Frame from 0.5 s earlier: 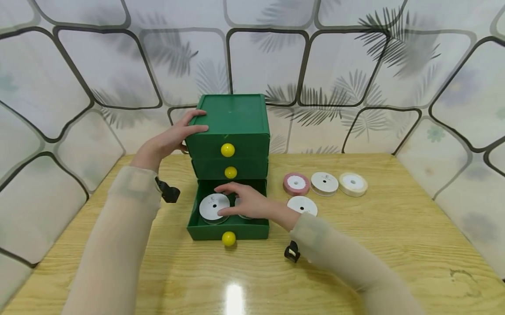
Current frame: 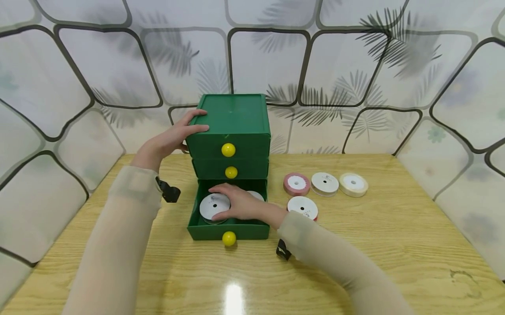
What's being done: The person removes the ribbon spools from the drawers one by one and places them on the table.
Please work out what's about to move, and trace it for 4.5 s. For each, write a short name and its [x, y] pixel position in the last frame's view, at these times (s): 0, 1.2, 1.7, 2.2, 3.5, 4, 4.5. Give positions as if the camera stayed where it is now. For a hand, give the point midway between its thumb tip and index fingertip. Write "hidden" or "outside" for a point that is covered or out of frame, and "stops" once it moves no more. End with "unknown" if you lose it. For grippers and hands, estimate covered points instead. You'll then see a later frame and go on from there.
white spool of cream ribbon: [215, 207] [213, 206] [216, 204] [233, 199] [320, 192] [340, 203] [336, 208]
right hand: [211, 205] [212, 204] [214, 203] [231, 199] [318, 193] [338, 202] [333, 207]

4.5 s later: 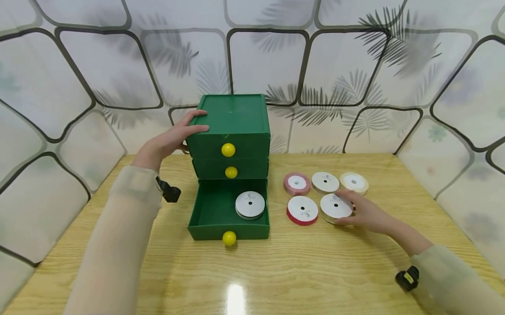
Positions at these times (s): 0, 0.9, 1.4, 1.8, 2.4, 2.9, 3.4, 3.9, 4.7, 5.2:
thin white ribbon spool: [250, 204] [250, 204] [250, 204] [250, 204] [250, 205] [248, 206] [236, 207] stops
right hand: [334, 207] [327, 194] [285, 195] [258, 199] [243, 206] [241, 209] [229, 212] [230, 201] [232, 207] [231, 207]

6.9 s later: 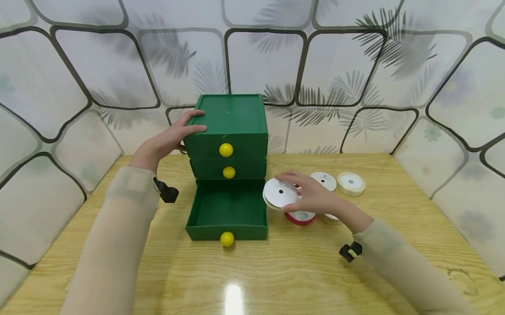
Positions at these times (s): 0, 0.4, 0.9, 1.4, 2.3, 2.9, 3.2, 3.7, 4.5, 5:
thin white ribbon spool: [280, 193] [307, 196] [344, 198] [370, 201] [365, 208] stops
right hand: [277, 193] [303, 195] [340, 197] [367, 200] [360, 207] [358, 199] [339, 197] [293, 216] [244, 247] [232, 247]

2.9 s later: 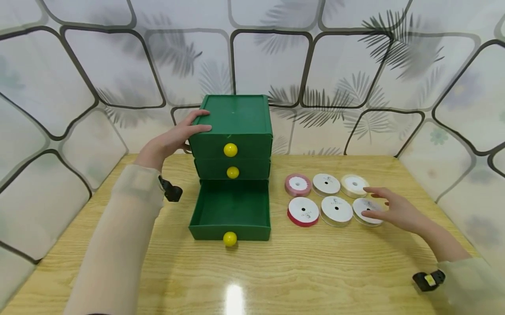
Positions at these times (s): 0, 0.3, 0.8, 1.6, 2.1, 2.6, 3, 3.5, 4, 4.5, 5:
green drawer with yellow knob: [230, 215] [230, 215] [230, 215] [230, 215] [230, 215] [230, 215] [230, 214] [230, 208] [232, 198] [234, 191] [235, 187]
right hand: [362, 201] [343, 199] [297, 216] [247, 247] [235, 246] [226, 246] [226, 241] [226, 233] [230, 214] [232, 201] [233, 195]

